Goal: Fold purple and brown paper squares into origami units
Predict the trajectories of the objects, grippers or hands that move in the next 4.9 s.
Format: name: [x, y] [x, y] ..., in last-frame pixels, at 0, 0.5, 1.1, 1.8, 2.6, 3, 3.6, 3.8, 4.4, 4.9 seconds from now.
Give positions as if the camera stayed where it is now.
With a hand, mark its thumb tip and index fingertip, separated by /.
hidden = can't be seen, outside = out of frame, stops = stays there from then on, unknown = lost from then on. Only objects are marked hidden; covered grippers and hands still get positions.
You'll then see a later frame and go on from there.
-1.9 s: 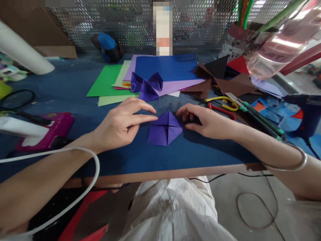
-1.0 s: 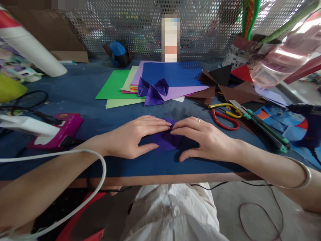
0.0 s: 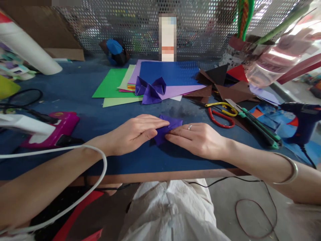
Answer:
flat folded purple paper square: [167, 129] [172, 128] [172, 127] stops
left hand: [159, 133]/[170, 126] [157, 145]/[166, 141] [162, 153]/[175, 142] [163, 153]/[171, 143] [167, 151]/[176, 137] [167, 155]/[176, 140] [166, 150]/[176, 141] [166, 150]/[176, 143] [168, 151]/[175, 142] [165, 152]/[173, 145]
right hand: [177, 140]/[168, 140] [186, 133]/[177, 135] [184, 137]/[181, 141] [175, 129]/[176, 130] [173, 130]/[176, 129] [173, 131]/[181, 117] [173, 131]/[182, 114] [178, 131]/[181, 117] [185, 125]/[181, 120] [190, 115]/[178, 118]

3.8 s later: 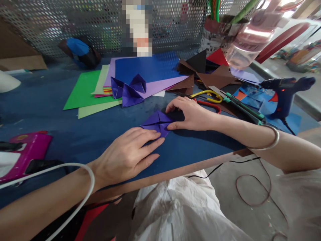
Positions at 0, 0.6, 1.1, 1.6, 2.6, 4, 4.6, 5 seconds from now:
flat folded purple paper square: [159, 123] [159, 123] [157, 125] [155, 129] [159, 131] stops
left hand: [155, 152]/[165, 143] [157, 153]/[164, 142] [154, 154]/[161, 145] [154, 139]/[146, 138] [161, 140]/[158, 142] [162, 136]/[158, 140] stops
right hand: [166, 128]/[167, 113] [172, 121]/[168, 117] [175, 110]/[164, 116] [177, 122]/[160, 132] [166, 140]/[162, 136] stops

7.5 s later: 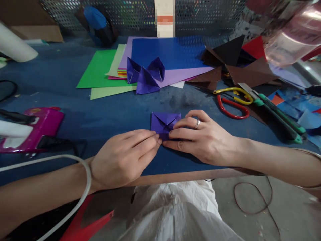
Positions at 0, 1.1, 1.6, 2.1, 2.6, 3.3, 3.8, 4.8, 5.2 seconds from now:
flat folded purple paper square: [165, 125] [165, 125] [165, 127] [165, 128] [168, 127] [170, 121] [173, 122] [170, 112] [170, 114]
left hand: [153, 146]/[161, 145] [148, 153]/[158, 145] [143, 151]/[152, 146] [154, 119]/[159, 108] [164, 122]/[167, 116] [158, 109]/[160, 112] [167, 129]/[162, 123] [170, 119]/[160, 106] [172, 134]/[166, 111]
right hand: [180, 144]/[165, 143] [182, 144]/[180, 147] [187, 145]/[186, 151] [189, 114]/[179, 111] [172, 133]/[172, 113] [187, 112]/[186, 118] [194, 103]/[192, 112] [187, 116]/[183, 118] [189, 113]/[186, 117]

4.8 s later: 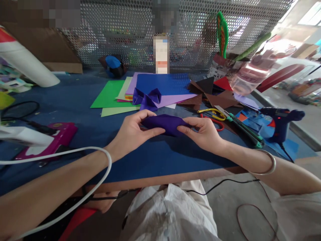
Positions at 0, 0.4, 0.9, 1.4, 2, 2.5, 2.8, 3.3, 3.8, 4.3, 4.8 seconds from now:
flat folded purple paper square: [166, 125] [166, 126] [166, 143] [163, 145] [163, 142] [162, 136] [162, 136] [162, 130] [163, 136] [162, 136] [164, 138]
left hand: [165, 130]/[158, 121] [167, 142]/[163, 125] [154, 130]/[163, 133] [146, 137]/[163, 138] [154, 148]/[159, 148] [156, 135]/[153, 134] [153, 136]/[151, 130] [150, 146]/[167, 142] [141, 155]/[152, 146] [134, 156]/[141, 152] [156, 141]/[165, 137]
right hand: [177, 127]/[175, 129] [178, 125]/[177, 128] [186, 133]/[175, 142] [180, 143]/[176, 150] [177, 146]/[170, 145] [174, 134]/[172, 129] [175, 135]/[172, 124] [175, 137]/[167, 138] [179, 140]/[182, 147] [184, 137]/[187, 146] [175, 141]/[174, 141]

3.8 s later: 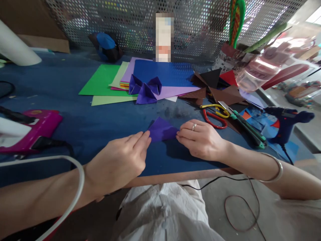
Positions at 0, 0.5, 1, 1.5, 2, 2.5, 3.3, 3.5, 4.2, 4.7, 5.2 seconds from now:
flat folded purple paper square: [162, 131] [161, 131] [164, 134] [165, 141] [163, 141] [160, 129] [161, 130] [160, 131] [161, 119] [162, 139] [162, 134]
left hand: [137, 152]/[149, 142] [129, 153]/[136, 148] [154, 137]/[164, 133] [148, 137]/[160, 138] [150, 146]/[155, 150] [152, 132]/[153, 117] [147, 148]/[151, 153] [144, 151]/[140, 159] [152, 132]/[153, 111] [144, 160]/[165, 156] [154, 151]/[160, 156]
right hand: [180, 137]/[182, 144] [185, 134]/[187, 144] [176, 138]/[175, 138] [178, 142]/[178, 145] [178, 143]/[178, 146] [170, 128]/[169, 120] [167, 133]/[168, 116] [172, 131]/[171, 117] [175, 126]/[179, 124] [179, 143]/[168, 148] [177, 145]/[172, 141]

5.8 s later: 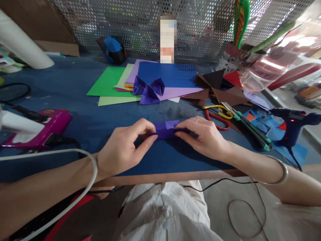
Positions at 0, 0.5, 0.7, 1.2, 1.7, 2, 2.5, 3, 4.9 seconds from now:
flat folded purple paper square: [165, 130] [168, 130] [168, 128] [166, 130] [167, 131] [165, 130] [165, 141] [165, 136] [167, 134]
left hand: [154, 136]/[155, 134] [158, 135]/[166, 135] [159, 139]/[167, 140] [147, 142]/[153, 145] [147, 138]/[152, 145] [156, 145]/[172, 138] [148, 134]/[157, 140] [159, 145]/[156, 147] [148, 139]/[154, 141]
right hand: [177, 132]/[174, 130] [173, 126]/[172, 117] [168, 132]/[169, 117] [181, 130]/[178, 116] [176, 133]/[181, 125] [178, 144]/[176, 146] [183, 139]/[169, 140] [175, 145]/[179, 146] [178, 134]/[176, 126]

